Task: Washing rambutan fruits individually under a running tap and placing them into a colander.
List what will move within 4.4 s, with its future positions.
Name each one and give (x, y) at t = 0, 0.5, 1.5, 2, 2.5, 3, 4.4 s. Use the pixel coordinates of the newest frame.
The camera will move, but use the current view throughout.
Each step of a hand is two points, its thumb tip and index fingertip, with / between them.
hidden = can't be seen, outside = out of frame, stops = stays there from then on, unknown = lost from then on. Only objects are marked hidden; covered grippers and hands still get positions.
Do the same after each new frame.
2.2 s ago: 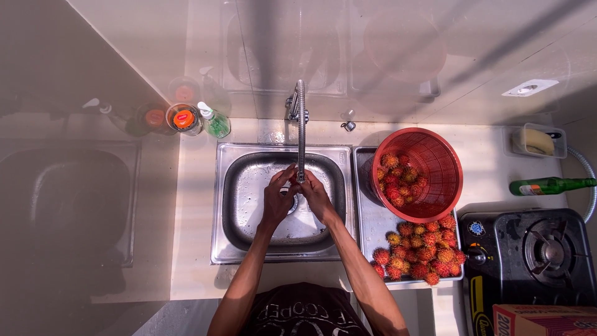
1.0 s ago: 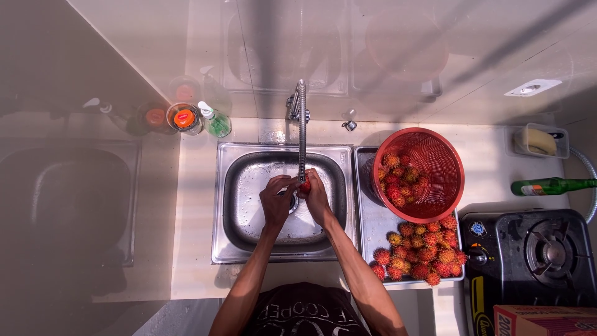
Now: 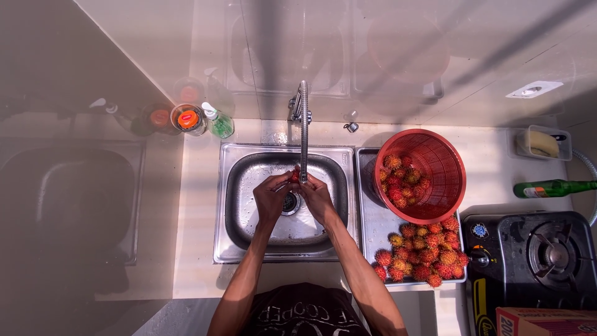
left hand: (298, 184)/(291, 173) (304, 186)/(287, 165) (301, 187)/(293, 175) (305, 189)/(299, 182) (297, 185)/(295, 182) (299, 185)/(297, 185) (288, 171)/(298, 192)
right hand: (297, 181)/(295, 169) (302, 172)/(296, 170) (303, 173)/(299, 176) (310, 168)/(299, 178) (307, 177)/(294, 171) (300, 183)/(292, 178) (287, 184)/(289, 187)

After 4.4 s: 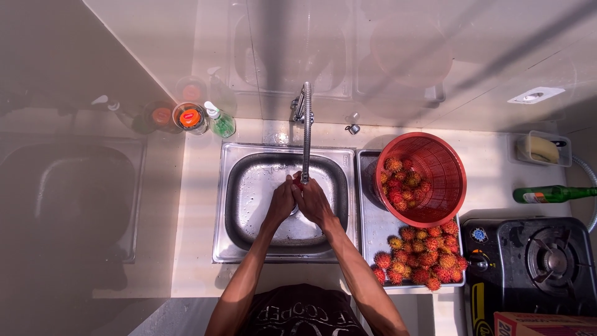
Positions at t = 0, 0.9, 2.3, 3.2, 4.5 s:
left hand: (289, 171)/(299, 193) (295, 178)/(298, 185) (297, 176)/(306, 170) (299, 168)/(305, 173) (299, 173)/(301, 160)
right hand: (288, 185)/(290, 187) (311, 167)/(297, 175) (309, 176)/(298, 185) (299, 187)/(306, 190) (309, 189)/(307, 192)

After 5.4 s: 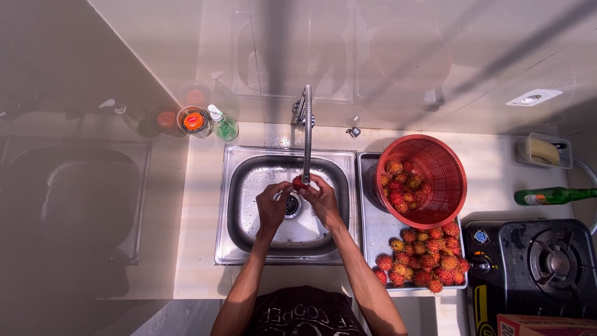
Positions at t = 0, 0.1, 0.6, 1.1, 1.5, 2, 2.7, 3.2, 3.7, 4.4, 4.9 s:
red rambutan: (298, 183) (299, 183) (306, 186) (311, 196) (314, 201) (312, 203) (305, 201) (303, 202) (307, 208) (304, 207) (315, 211)
left hand: (292, 187)/(292, 185) (292, 188)/(293, 186) (297, 196)/(297, 194) (299, 205)/(296, 198) (301, 210)/(294, 201) (299, 215)/(290, 204) (305, 205)/(302, 196) (300, 202)/(299, 202) (299, 202)/(310, 209) (297, 202)/(305, 208) (317, 207)/(302, 207)
right hand: (299, 192)/(304, 175) (299, 191)/(312, 169) (302, 197)/(317, 183) (308, 205)/(322, 195) (311, 212)/(333, 196) (311, 215)/(334, 197) (317, 225)/(319, 210) (311, 218)/(316, 217) (308, 224)/(311, 216) (312, 224)/(315, 224) (314, 224)/(318, 207)

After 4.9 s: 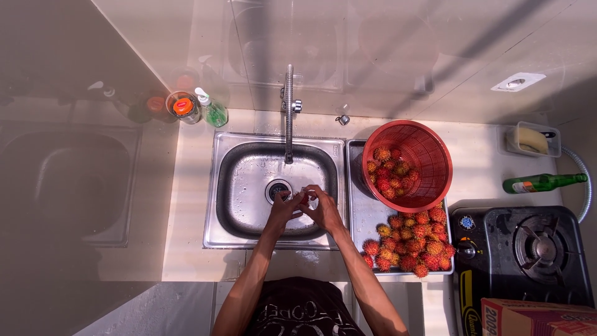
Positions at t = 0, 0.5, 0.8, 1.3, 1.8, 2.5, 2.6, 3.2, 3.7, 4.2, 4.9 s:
red rambutan: (303, 198) (294, 197) (301, 188) (317, 191) (398, 169) (394, 165) stops
yellow-orange rambutan: (383, 231) (383, 231) (383, 231) (383, 231) (383, 231) (383, 231) (385, 229) (330, 188) (288, 163) stops
left hand: (304, 191)/(290, 193) (303, 202)/(278, 181) (261, 196)/(256, 187) (271, 197)/(265, 187) (291, 201)/(287, 190) (295, 204)/(294, 195) (289, 204)/(289, 195) (268, 199)/(273, 191) (254, 190)/(264, 182) (279, 165)/(273, 150) (283, 166)/(281, 155)
right hand: (300, 208)/(304, 191) (294, 207)/(305, 206) (292, 191)/(302, 193) (308, 195)/(319, 179) (390, 170)/(405, 162) (387, 226)/(397, 221) (379, 229)/(391, 224) (337, 182)/(329, 177) (291, 153)/(283, 153) (283, 156)/(278, 150) (291, 158)/(283, 160)

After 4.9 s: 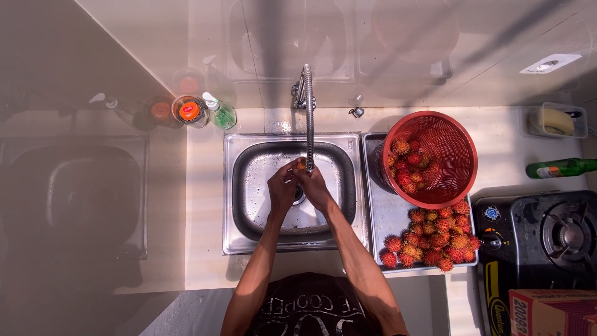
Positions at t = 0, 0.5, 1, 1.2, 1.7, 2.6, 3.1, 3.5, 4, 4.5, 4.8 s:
left hand: (301, 170)/(298, 159) (303, 168)/(299, 156) (308, 173)/(300, 153) (307, 177)/(296, 159) (307, 170)/(299, 160) (306, 174)/(303, 166) (304, 174)/(303, 166) (305, 174)/(304, 166) (300, 169)/(301, 158) (311, 174)/(312, 157) (307, 171)/(307, 153)
right hand: (309, 162)/(300, 164) (308, 161)/(307, 162) (301, 167)/(303, 160) (305, 159)/(299, 161) (308, 163)/(302, 154) (303, 168)/(296, 164) (302, 168)/(296, 167) (308, 166)/(298, 162) (306, 165)/(299, 155) (309, 169)/(305, 178) (311, 171)/(308, 179)

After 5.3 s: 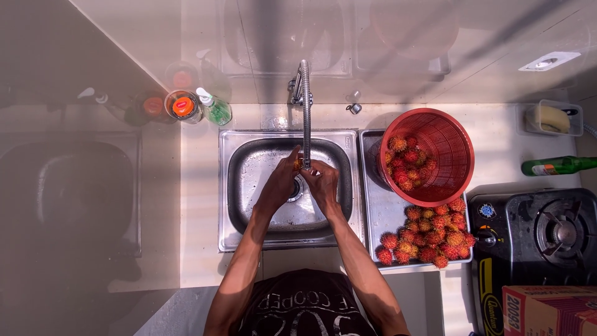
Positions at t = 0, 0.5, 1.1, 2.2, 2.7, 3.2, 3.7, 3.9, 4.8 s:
left hand: (298, 172)/(298, 147) (292, 169)/(297, 154) (295, 165)/(303, 153) (298, 165)/(303, 147) (297, 159)/(307, 155) (300, 160)/(312, 155) (300, 158)/(315, 154) (305, 160)/(314, 145) (297, 164)/(305, 147)
right hand: (300, 168)/(303, 173) (306, 171)/(305, 155) (301, 169)/(303, 164) (304, 168)/(303, 159) (305, 170)/(303, 160) (305, 171)/(304, 163) (308, 167)/(310, 158) (311, 163)/(311, 152) (300, 165)/(299, 156)

